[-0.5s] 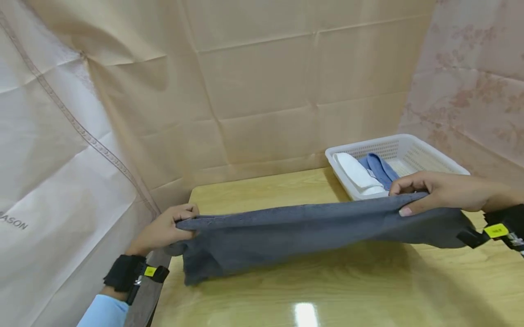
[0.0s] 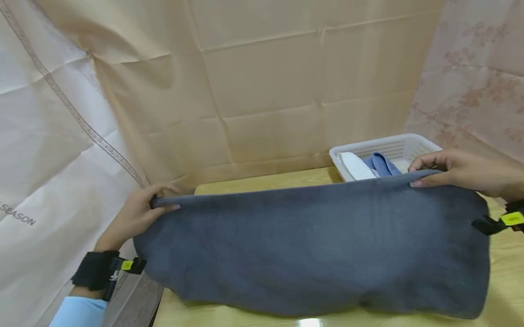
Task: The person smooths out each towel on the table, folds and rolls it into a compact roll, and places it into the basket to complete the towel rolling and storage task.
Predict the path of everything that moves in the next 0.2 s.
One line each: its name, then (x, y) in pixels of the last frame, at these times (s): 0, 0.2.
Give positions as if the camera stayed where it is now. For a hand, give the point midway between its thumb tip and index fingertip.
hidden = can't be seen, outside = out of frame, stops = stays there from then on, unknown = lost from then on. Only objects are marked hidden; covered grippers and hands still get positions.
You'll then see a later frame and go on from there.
dark gray towel: (315, 247) (302, 237)
left hand: (178, 203) (184, 194)
right hand: (409, 180) (398, 170)

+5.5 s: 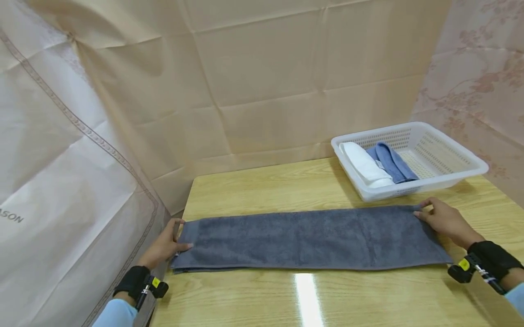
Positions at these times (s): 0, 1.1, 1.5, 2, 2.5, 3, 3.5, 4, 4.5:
dark gray towel: (309, 239) (307, 238) (307, 238) (330, 232) (338, 232) (293, 240) (296, 244) (289, 248) (302, 233)
left hand: (190, 235) (192, 230) (196, 225) (254, 214) (265, 225) (244, 235) (238, 239) (246, 242) (296, 262)
right hand: (420, 210) (403, 214) (368, 222) (268, 231) (267, 223) (288, 190) (338, 206) (327, 227) (297, 201)

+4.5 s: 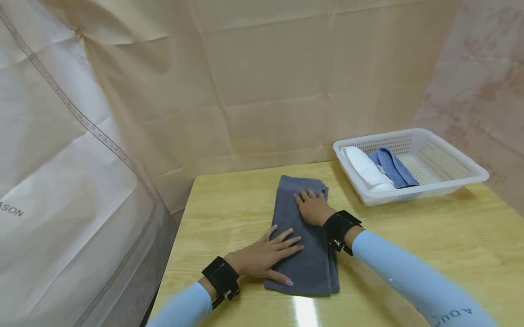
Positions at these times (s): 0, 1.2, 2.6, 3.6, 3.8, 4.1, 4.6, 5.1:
dark gray towel: (303, 235) (301, 235) (300, 226) (300, 221) stops
left hand: (296, 264) (282, 287) (287, 269) (287, 245) (285, 247) (286, 253) (285, 255) (284, 250)
right hand: (298, 203) (323, 284) (326, 267) (327, 246) (325, 246) (324, 252) (324, 255) (323, 247)

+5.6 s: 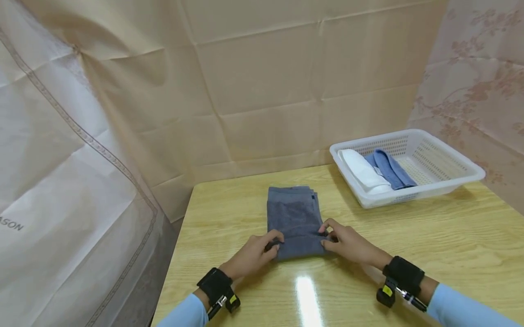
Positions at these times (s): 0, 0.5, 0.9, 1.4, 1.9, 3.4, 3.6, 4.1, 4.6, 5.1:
left hand: (284, 245) (282, 243) (286, 249) (287, 248) (286, 247) (282, 249) (282, 247) (281, 243) (278, 237) (277, 236)
right hand: (321, 238) (322, 242) (320, 249) (321, 249) (318, 248) (318, 244) (315, 251) (317, 241) (312, 233) (313, 234)

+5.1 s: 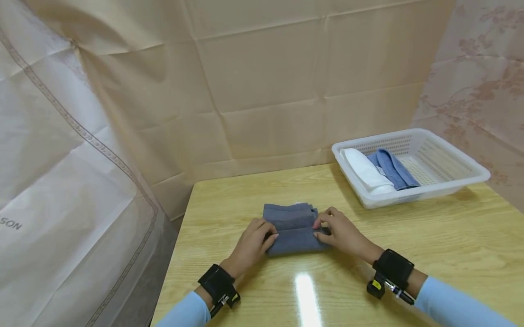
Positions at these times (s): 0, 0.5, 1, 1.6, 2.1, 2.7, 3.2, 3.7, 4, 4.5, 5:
dark gray towel: (293, 231) (291, 230) (291, 229) (290, 232) (290, 230) (286, 230) (284, 229) (288, 238) (288, 237) (285, 240) (288, 235)
left hand: (278, 236) (279, 247) (277, 240) (274, 231) (277, 235) (276, 236) (275, 231) (277, 227) (277, 230) (279, 240) (282, 241)
right hand: (315, 234) (312, 243) (314, 237) (311, 226) (311, 225) (304, 233) (302, 223) (302, 230) (301, 227) (295, 237) (293, 237)

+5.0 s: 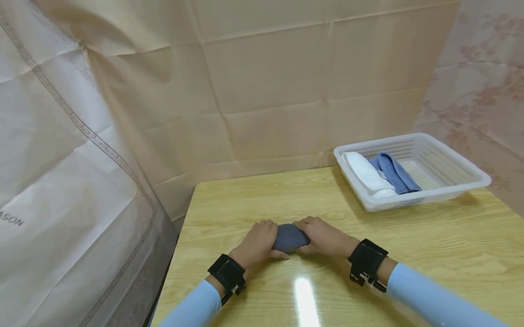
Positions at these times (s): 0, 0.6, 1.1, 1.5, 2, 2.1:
dark gray towel: (290, 237) (290, 234) (289, 234) (291, 231) (294, 227) hidden
left hand: (283, 243) (278, 238) (276, 236) (278, 233) (285, 227) unknown
right hand: (294, 239) (295, 239) (300, 233) (299, 227) (307, 220) unknown

